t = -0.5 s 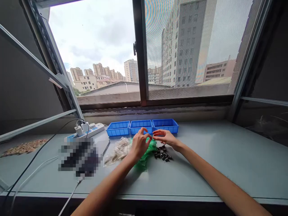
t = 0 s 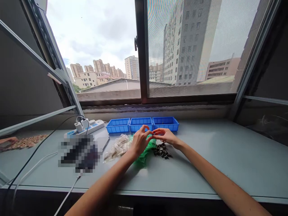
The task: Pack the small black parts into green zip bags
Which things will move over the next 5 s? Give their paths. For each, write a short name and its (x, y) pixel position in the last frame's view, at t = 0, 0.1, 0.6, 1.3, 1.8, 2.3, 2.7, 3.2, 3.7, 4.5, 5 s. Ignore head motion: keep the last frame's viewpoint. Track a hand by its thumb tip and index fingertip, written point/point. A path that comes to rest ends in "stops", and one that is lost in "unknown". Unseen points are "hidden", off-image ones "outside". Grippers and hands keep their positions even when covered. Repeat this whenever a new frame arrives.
small black part: (153, 134) (152, 134) (152, 133) (160, 125) (167, 121) (163, 121) hidden hidden hidden hidden hidden
left hand: (153, 136)/(153, 134) (153, 136)/(153, 135) (154, 136)/(151, 136) (151, 136)/(150, 137) (151, 133)/(149, 133) (145, 129)/(144, 131) (148, 132)/(147, 133) (162, 139)/(160, 140) (158, 140)/(159, 138) (159, 141)/(159, 140) (158, 137)/(160, 135)
right hand: (151, 137)/(152, 135) (151, 136)/(151, 135) (150, 136)/(151, 133) (159, 124)/(158, 126) (167, 122)/(166, 122) (164, 122)/(161, 121) (170, 164)/(158, 143) (161, 148)/(159, 142) (161, 146)/(159, 144) (161, 146)/(159, 144) (162, 142)/(159, 143)

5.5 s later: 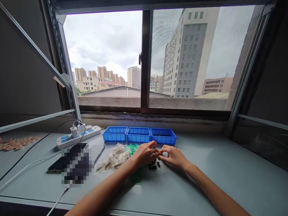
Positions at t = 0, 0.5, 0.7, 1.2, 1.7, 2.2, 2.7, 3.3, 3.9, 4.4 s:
small black part: (159, 154) (158, 155) (157, 153) (157, 149) stops
left hand: (160, 154)/(158, 154) (157, 152)/(156, 154) (157, 151)/(155, 153) (157, 150)/(155, 153) (154, 150)/(155, 148) (155, 149)/(156, 148) (156, 149)/(155, 148) (155, 147)/(155, 148) (155, 147)/(155, 148) (156, 151)/(155, 150)
right hand: (159, 156)/(158, 156) (159, 156)/(158, 157) (158, 154)/(156, 154) (158, 150)/(158, 150) (157, 147)/(158, 147) (157, 147)/(156, 148) (157, 146)/(155, 145) (157, 147)/(155, 145) (157, 148)/(155, 145) (156, 150)/(156, 146)

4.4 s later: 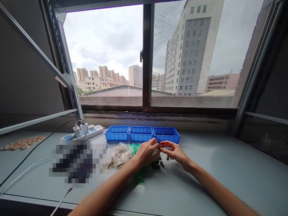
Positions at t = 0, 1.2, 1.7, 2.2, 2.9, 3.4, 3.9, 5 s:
small black part: (160, 146) (170, 137) hidden hidden hidden hidden hidden hidden
small black part: (167, 158) (167, 158) (167, 158) (165, 153) (164, 153) (164, 152) (163, 153) (160, 148)
right hand: (159, 149)/(159, 145) (169, 137)/(169, 137) (165, 158)/(164, 154) (165, 155)/(163, 154) (163, 155)/(163, 155) (163, 151)/(163, 155) (162, 154)/(163, 156) (159, 149)/(158, 148)

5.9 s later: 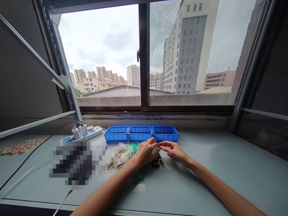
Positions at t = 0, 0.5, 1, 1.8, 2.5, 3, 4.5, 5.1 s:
small black part: (158, 146) (166, 140) (170, 136) hidden hidden hidden hidden hidden
right hand: (159, 147)/(157, 146) (165, 140)/(165, 140) (168, 137)/(168, 137) (164, 145)/(162, 135) (158, 151)/(153, 143) (154, 151)/(149, 142) (161, 145)/(157, 144) (164, 145)/(162, 142)

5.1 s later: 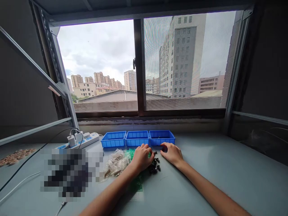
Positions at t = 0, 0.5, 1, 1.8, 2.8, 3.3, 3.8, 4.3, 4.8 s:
small black part: (162, 149) (155, 149) (154, 149) (155, 148) (156, 148) (160, 143) (165, 140) (168, 138) hidden
left hand: (152, 153)/(151, 156) (152, 152)/(152, 150) (153, 150)/(152, 151) (154, 150)/(154, 149) (157, 157)/(155, 154) (155, 154)/(158, 156) (156, 158)/(156, 159) (158, 155)/(155, 158) (156, 152)/(155, 150)
right hand: (162, 150)/(160, 147) (155, 149)/(153, 145) (154, 149)/(153, 145) (155, 151)/(152, 145) (156, 147)/(157, 151) (157, 144)/(159, 144) (163, 139)/(164, 139) (167, 137)/(166, 137) (157, 152)/(156, 148)

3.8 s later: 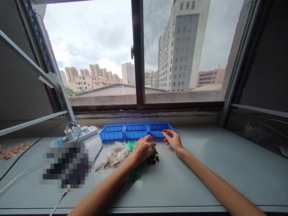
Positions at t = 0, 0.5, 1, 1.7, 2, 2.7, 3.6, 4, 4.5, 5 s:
small black part: hidden hidden (154, 142) (154, 140) (153, 140) (151, 141) (157, 137) (158, 136) (164, 130) hidden
left hand: (154, 149)/(154, 150) (156, 147)/(153, 149) (154, 144)/(153, 142) (152, 144)/(153, 140) (152, 142)/(152, 141) (152, 144)/(151, 143) (152, 141)/(152, 141) (154, 143)/(153, 145) (153, 144)/(153, 144) (152, 144)/(153, 143)
right hand: (161, 131)/(162, 132) (165, 130)/(164, 130) (155, 144)/(154, 140) (155, 142)/(153, 139) (153, 142)/(151, 137) (151, 144)/(150, 139) (156, 137)/(155, 138) (156, 137)/(156, 137) (162, 130)/(163, 130) (158, 135)/(158, 128)

